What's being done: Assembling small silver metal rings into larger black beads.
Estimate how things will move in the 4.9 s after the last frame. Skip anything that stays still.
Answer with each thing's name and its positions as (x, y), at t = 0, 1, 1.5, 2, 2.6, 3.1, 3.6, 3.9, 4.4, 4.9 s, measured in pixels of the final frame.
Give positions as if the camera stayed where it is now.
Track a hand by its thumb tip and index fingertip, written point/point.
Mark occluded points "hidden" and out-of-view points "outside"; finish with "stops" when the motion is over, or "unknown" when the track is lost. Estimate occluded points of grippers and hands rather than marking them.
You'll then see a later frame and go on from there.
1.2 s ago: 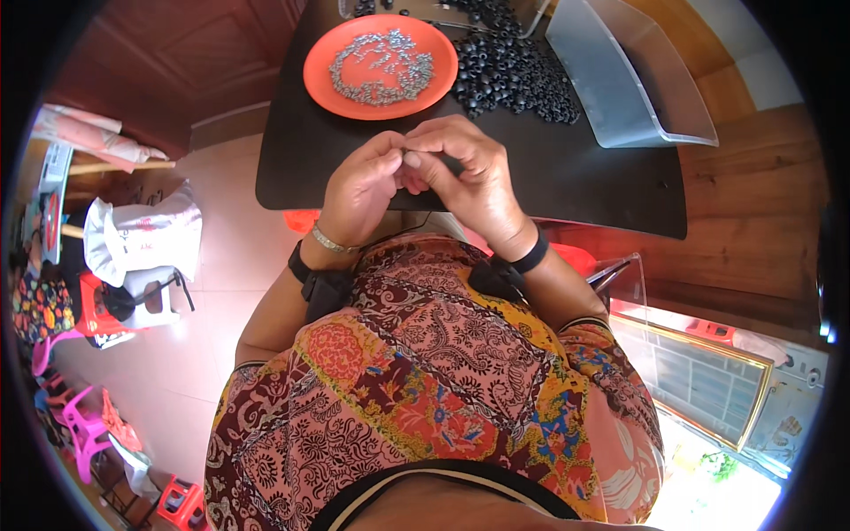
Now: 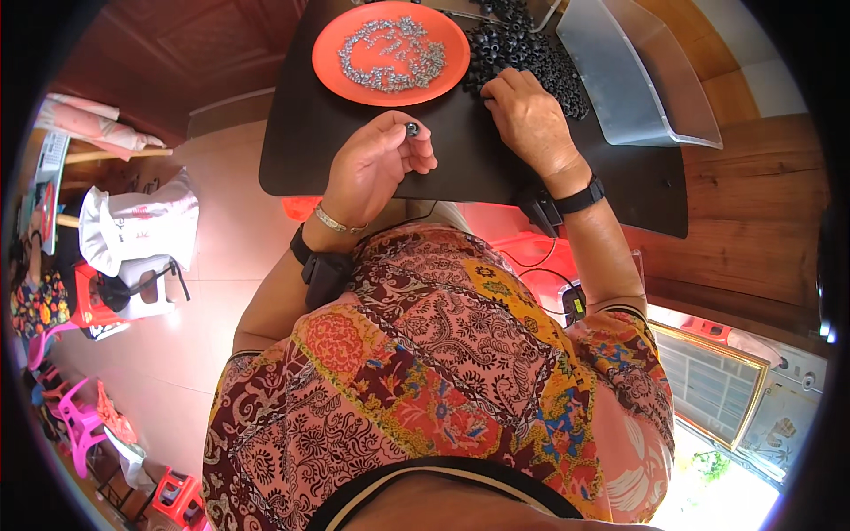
right hand: (496, 105)/(494, 99) (423, 134)/(418, 123) (415, 141)/(414, 119) (420, 135)/(412, 118) (421, 131)/(415, 116) (420, 126)/(419, 117) (414, 141)/(410, 109) (413, 143)/(410, 112) (415, 139)/(412, 109) (417, 132)/(416, 115)

